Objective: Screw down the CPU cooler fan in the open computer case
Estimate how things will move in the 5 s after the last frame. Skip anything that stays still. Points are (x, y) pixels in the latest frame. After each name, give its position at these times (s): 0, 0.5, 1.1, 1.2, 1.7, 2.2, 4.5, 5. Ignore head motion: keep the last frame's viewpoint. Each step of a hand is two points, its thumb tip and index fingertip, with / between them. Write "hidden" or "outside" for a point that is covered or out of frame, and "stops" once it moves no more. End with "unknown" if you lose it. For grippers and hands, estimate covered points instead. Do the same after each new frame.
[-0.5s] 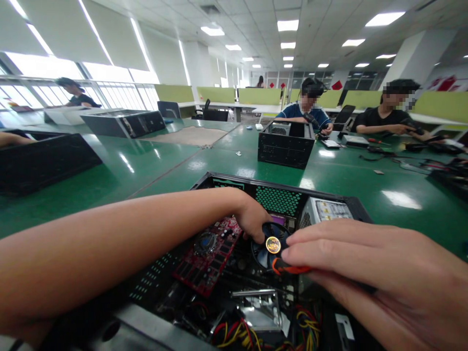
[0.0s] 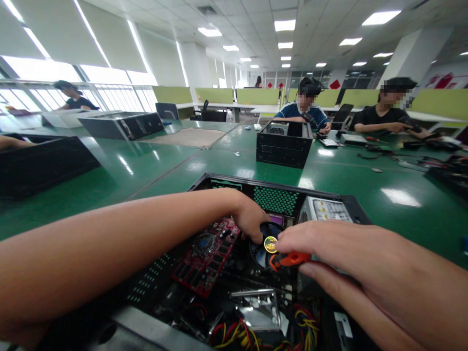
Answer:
orange and black screwdriver: (285, 260) (323, 236) (314, 240) (315, 239) (312, 246) (313, 247) (281, 263) (287, 259)
right hand: (308, 276)/(263, 251) (335, 238)/(311, 228) (333, 263)/(306, 243) (330, 257)/(302, 237) (312, 248)/(298, 242) (316, 246)/(307, 243) (303, 275)/(281, 277) (323, 299)/(304, 273)

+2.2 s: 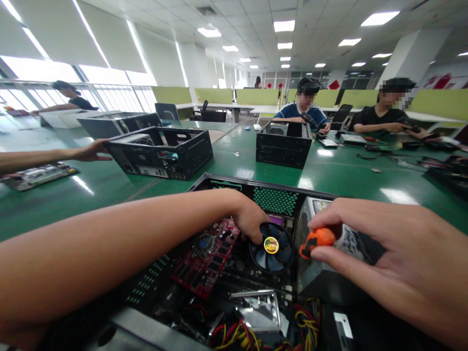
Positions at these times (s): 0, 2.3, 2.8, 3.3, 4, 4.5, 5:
orange and black screwdriver: (313, 243) (281, 259) (287, 255) (297, 246) (311, 233) stops
right hand: (316, 243)/(307, 240) (303, 270)/(281, 273) (323, 295)/(304, 269) unknown

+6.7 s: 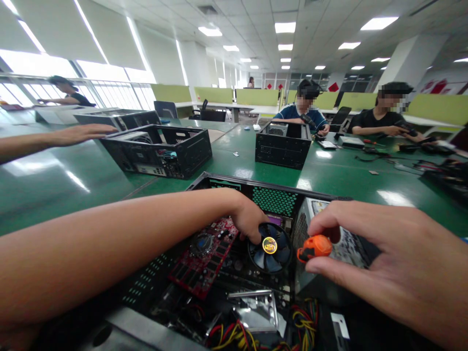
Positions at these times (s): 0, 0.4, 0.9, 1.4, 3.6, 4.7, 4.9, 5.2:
orange and black screwdriver: (310, 250) (307, 239) (294, 234) (261, 261) (271, 266) (298, 222) (300, 225) (293, 225)
left hand: (251, 247)/(263, 247) (252, 247)/(263, 246) (246, 248)/(257, 249) (240, 250)/(255, 247) unknown
right hand: (312, 256)/(309, 253) (322, 238)/(289, 227) (301, 230)/(276, 221) (292, 284)/(272, 253) (293, 284)/(270, 256) (305, 213)/(274, 209) (302, 216)/(276, 210) (300, 219)/(270, 213)

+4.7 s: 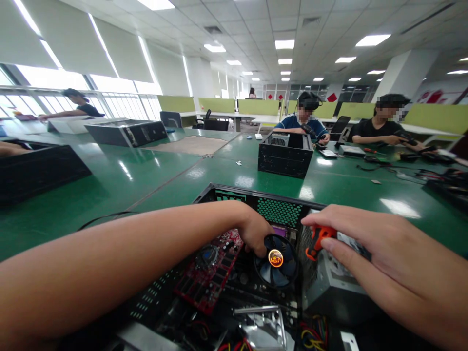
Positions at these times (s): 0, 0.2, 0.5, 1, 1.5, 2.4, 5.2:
orange and black screwdriver: (317, 244) (317, 245) (311, 245) (311, 243) (311, 244) (271, 275) hidden
right hand: (324, 236)/(293, 229) (320, 237)/(293, 229) (318, 240)/(289, 232) (317, 237)/(294, 234) (318, 241)/(293, 233) (303, 286)/(291, 260) unknown

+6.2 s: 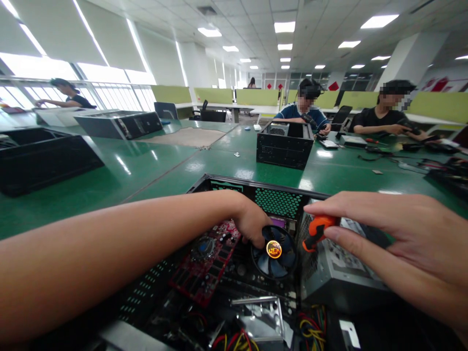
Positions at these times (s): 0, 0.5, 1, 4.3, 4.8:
orange and black screwdriver: (315, 234) (324, 242) (321, 233) (289, 277) (308, 254)
right hand: (330, 227)/(304, 223) (321, 242)/(318, 240) (336, 229)/(298, 224) (324, 305)/(289, 284) (356, 277)/(323, 248)

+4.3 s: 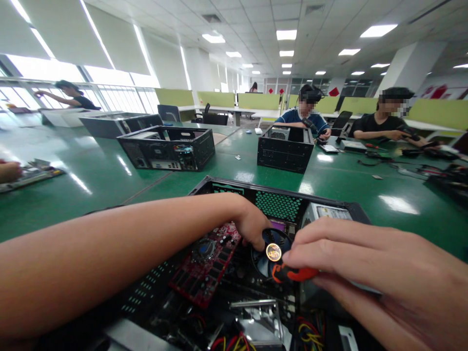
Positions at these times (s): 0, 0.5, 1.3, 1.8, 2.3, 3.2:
orange and black screwdriver: (288, 274) (306, 255) (317, 240) (318, 243) stops
right hand: (319, 299)/(288, 280) (348, 275)/(319, 248) (335, 237)/(301, 231) (337, 245)/(302, 241) (339, 247)/(299, 238) (342, 242)/(305, 237)

